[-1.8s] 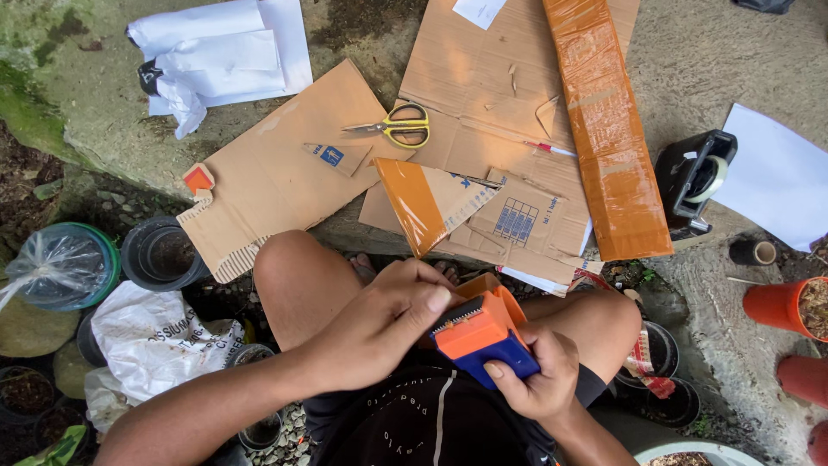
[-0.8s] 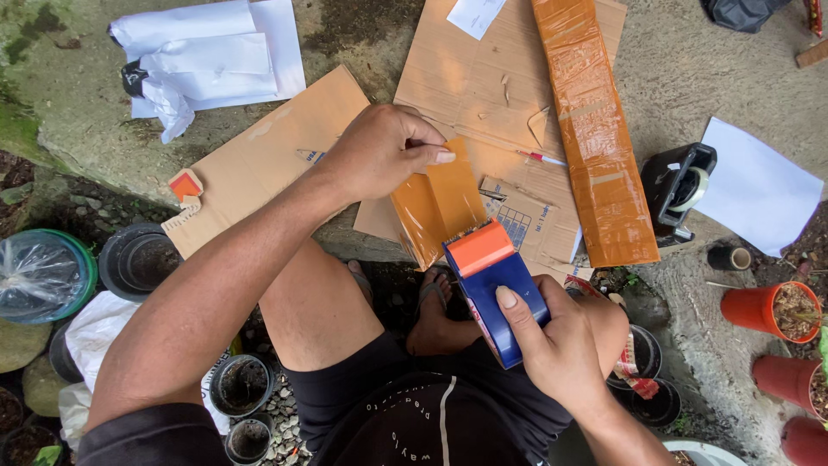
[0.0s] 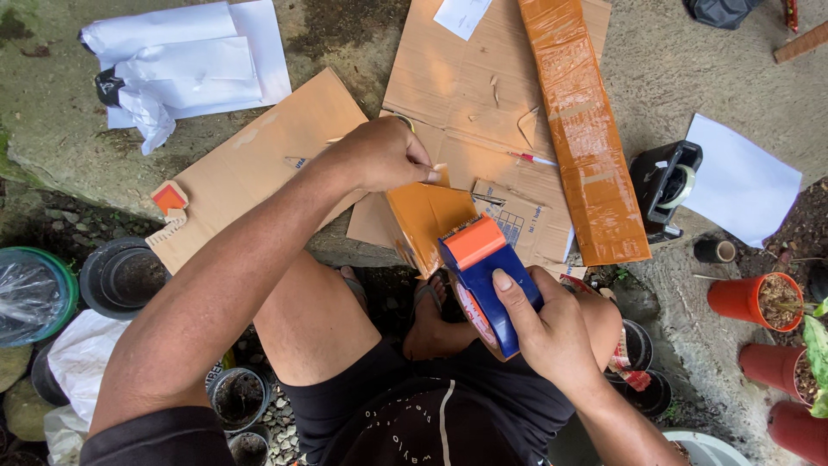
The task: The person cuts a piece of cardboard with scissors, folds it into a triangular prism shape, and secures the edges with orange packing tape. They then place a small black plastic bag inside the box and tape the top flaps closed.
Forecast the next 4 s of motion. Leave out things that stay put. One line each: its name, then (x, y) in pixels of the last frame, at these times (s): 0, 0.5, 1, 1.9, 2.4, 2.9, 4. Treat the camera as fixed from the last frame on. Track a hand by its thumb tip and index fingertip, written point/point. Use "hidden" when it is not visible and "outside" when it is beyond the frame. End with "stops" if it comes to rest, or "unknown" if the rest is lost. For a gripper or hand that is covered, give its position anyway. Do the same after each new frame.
orange and blue tape dispenser: (490, 285) (487, 284) (488, 287) (484, 305) (493, 318) (487, 312) (539, 311)
taped triangular cardboard box: (424, 220) (441, 223) (444, 230) (461, 228) (461, 236) (459, 231) (441, 217)
left hand: (431, 182)/(419, 178) (460, 237)/(458, 174) (433, 282)/(451, 168) (477, 249)/(450, 174) (458, 259)/(457, 186) (454, 249)/(451, 181) (516, 271)/(501, 194)
right hand: (500, 280)/(503, 295) (498, 281)/(501, 293) (500, 288)/(506, 297) (492, 297)/(500, 310) (497, 319)/(508, 327) (490, 296)/(492, 309) (517, 352)/(546, 316)

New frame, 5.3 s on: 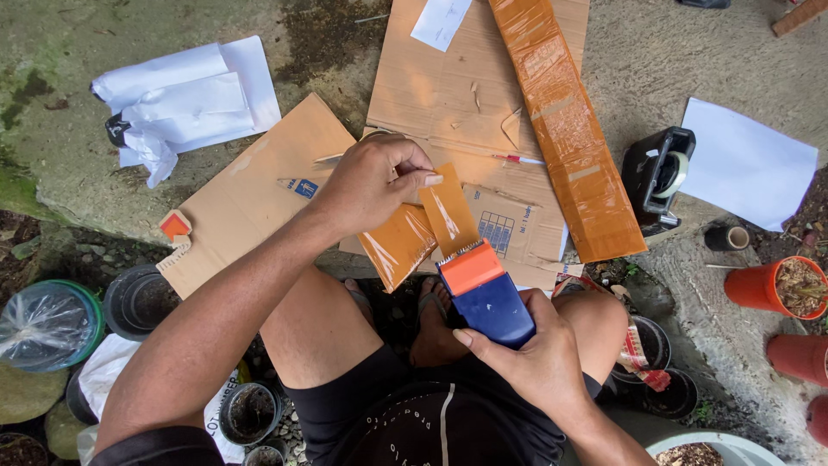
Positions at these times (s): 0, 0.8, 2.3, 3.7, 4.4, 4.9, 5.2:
orange and blue tape dispenser: (486, 295) (482, 283) (519, 316) (516, 211) stops
taped triangular cardboard box: (400, 239) (416, 242) (424, 228) (425, 209) (408, 213) (398, 220) (412, 230)
left hand: (433, 180)/(420, 179) (455, 227)/(458, 196) (453, 240)/(461, 177) (467, 278)/(433, 178) (448, 230)/(406, 175) (406, 212)/(382, 190) (354, 205)/(377, 191)
right hand: (466, 336)/(501, 309) (463, 318)/(502, 297) (490, 303)/(506, 283) (471, 213)/(472, 189) (419, 223)/(414, 191) (429, 208)/(431, 185) (418, 255)/(483, 198)

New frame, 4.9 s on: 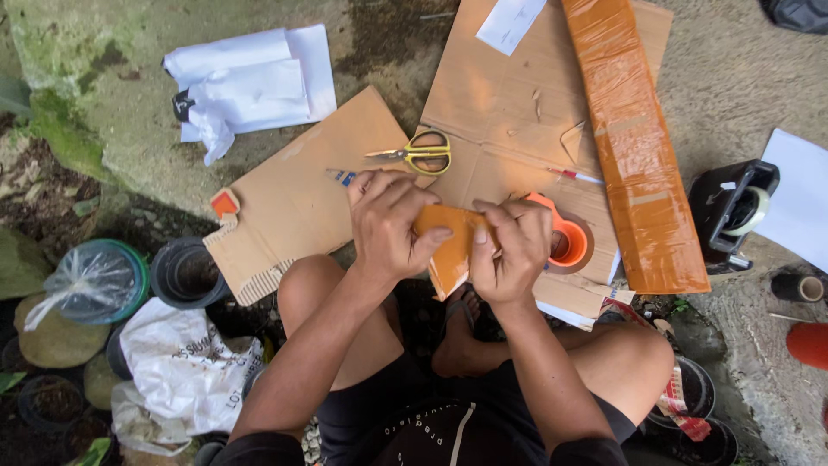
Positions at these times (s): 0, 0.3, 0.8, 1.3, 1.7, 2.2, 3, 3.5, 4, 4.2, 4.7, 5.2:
taped triangular cardboard box: (446, 239) (462, 251) (463, 244) (476, 223) (462, 249) (471, 290) (423, 289) (455, 262) (463, 244) (485, 223) (459, 222) (472, 212)
left hand: (455, 232)/(430, 203) (403, 218)/(425, 202) (443, 284)/(418, 238) (490, 280)/(417, 171) (485, 306)/(442, 181) (421, 269)/(445, 183) (354, 241)/(389, 151) (377, 203)/(426, 188) (417, 207)/(480, 219) (421, 225)/(440, 205) (440, 237)/(440, 195) (411, 213)/(437, 182)
right hand: (478, 227)/(482, 202) (462, 276)/(538, 225) (469, 301)/(480, 250) (488, 272)/(497, 219) (475, 299)/(472, 249) (533, 286)/(531, 254) (447, 359)/(456, 271) (492, 352)/(513, 260) (498, 212)/(501, 211) (540, 183)/(527, 186) (467, 229)/(495, 174) (482, 256)/(528, 156)

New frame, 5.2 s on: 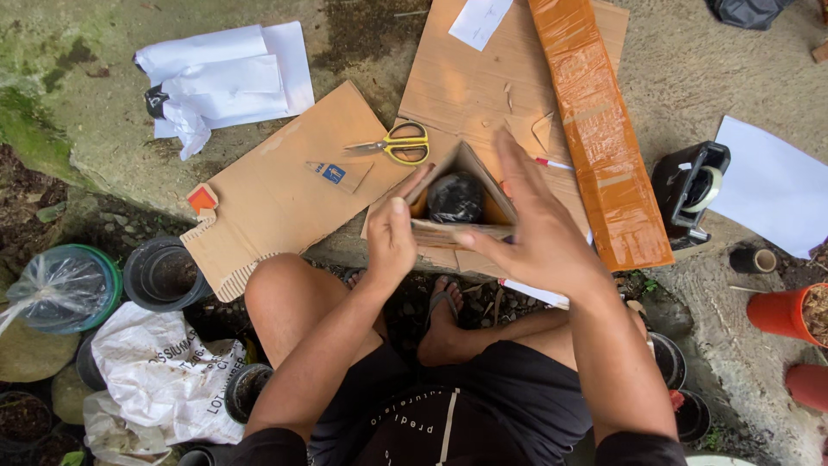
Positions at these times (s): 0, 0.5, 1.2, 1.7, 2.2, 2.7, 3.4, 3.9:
orange and blue tape dispenser: (550, 224) (550, 224) (550, 224) (550, 224) (540, 215) (634, 212) (680, 253) (535, 217)
taped triangular cardboard box: (455, 201) (456, 219) (429, 204) (442, 199) (433, 195) stops
cardboard piece with blue barcode print: (554, 268) (554, 268) (554, 268) (554, 268) (554, 268) (536, 234) (546, 315) (470, 326)
small narrow cardboard scrap: hidden (491, 275) (491, 275) (495, 279) (567, 162) stops
left hand: (399, 198)/(422, 171) (494, 305)/(427, 210) (462, 246)/(409, 184) (489, 278)/(417, 193) (444, 308)/(406, 262) (510, 252)/(485, 213) (477, 321)/(474, 314) (414, 320)/(418, 295)
right hand: (467, 235)/(505, 140) (512, 154)/(492, 181) (540, 228)/(543, 225) (491, 290)/(488, 275) (510, 236)/(547, 215) (608, 242)/(610, 240) (648, 286)/(659, 283) (531, 242)/(554, 213)

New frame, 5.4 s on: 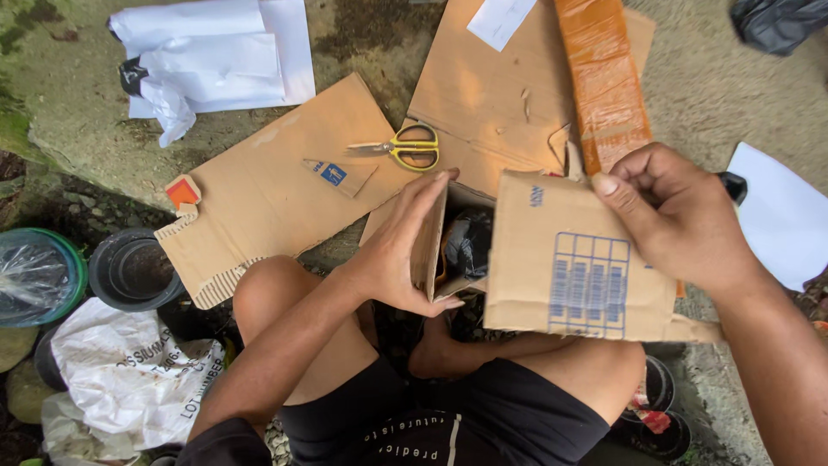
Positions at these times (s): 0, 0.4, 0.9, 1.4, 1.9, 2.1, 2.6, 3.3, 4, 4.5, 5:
taped triangular cardboard box: (455, 243) (447, 253) (444, 264) (448, 262) (456, 260) (450, 259) (452, 248) (453, 253) (454, 260) (454, 241) (379, 313)
cardboard piece with blue barcode print: (580, 261) (549, 276) (533, 271) (550, 274) (550, 265) (543, 261) (541, 250) (536, 256) (535, 262) (484, 163) (366, 116)
left hand: (453, 301)/(442, 176) (465, 319)/(435, 177) (472, 333)/(468, 222) (474, 334)/(437, 196) (473, 337)/(463, 206) (474, 336)/(480, 234) (483, 320)/(482, 228) (480, 338)/(477, 234) (464, 319)/(484, 236) (437, 241)/(411, 158) (348, 229)/(417, 186)
right hand: (605, 185)/(613, 188) (563, 208)/(579, 211) (536, 208)/(566, 205) (548, 206)/(580, 204) (549, 204)/(578, 200) (549, 202)/(582, 197) (545, 185)/(581, 187) (538, 193)/(574, 190) (534, 201)/(567, 197) (646, 198)/(706, 164) outside/(640, 457)

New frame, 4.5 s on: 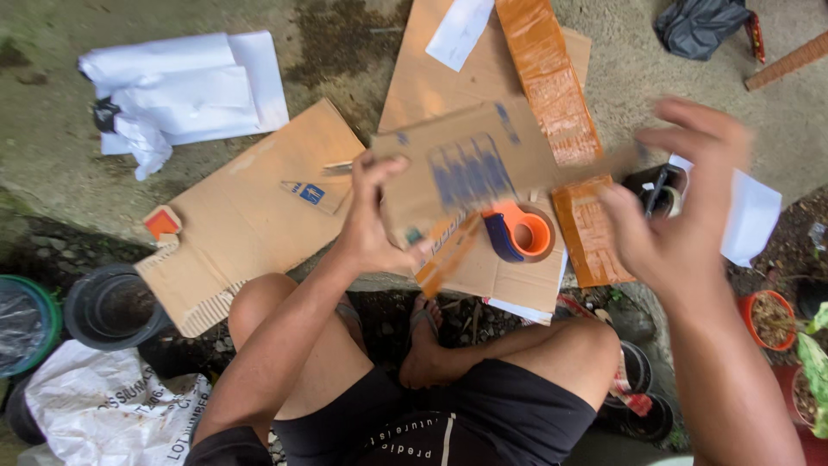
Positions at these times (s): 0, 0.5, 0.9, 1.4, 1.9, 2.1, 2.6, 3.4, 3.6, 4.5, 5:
taped triangular cardboard box: (440, 243) (379, 321) (394, 347) (421, 366) (437, 382) (439, 382) (422, 370) (271, 347) (242, 353) (324, 345) (407, 358)
cardboard piece with blue barcode print: (463, 168) (354, 130) (376, 151) (431, 202) (456, 221) (459, 220) (421, 204) (246, 147) (208, 172) (289, 162) (389, 181)
yellow-handled scissors: (339, 167) (339, 167) (339, 167) (339, 167) (339, 167) (339, 167) (339, 167) (339, 167) (339, 167) (482, 260) (527, 298)
left hand: (424, 243)/(396, 166) (339, 235)/(403, 193) (353, 263)/(433, 227) (372, 276)/(460, 263) (357, 282)/(463, 269) (362, 301)/(454, 278) (390, 311)/(463, 279) (277, 302)/(360, 245) (228, 292)/(322, 231) (270, 280)/(377, 234) (365, 290)/(471, 257)
right hand: (606, 186)/(652, 153) outside/(625, 427) outside/(608, 459) (510, 226)/(481, 184) (485, 258)/(469, 225) (489, 261)/(474, 223) (594, 227)/(590, 220) (486, 243)/(488, 239) (400, 188)/(391, 174) (456, 285)/(468, 249) (505, 313)/(517, 285)

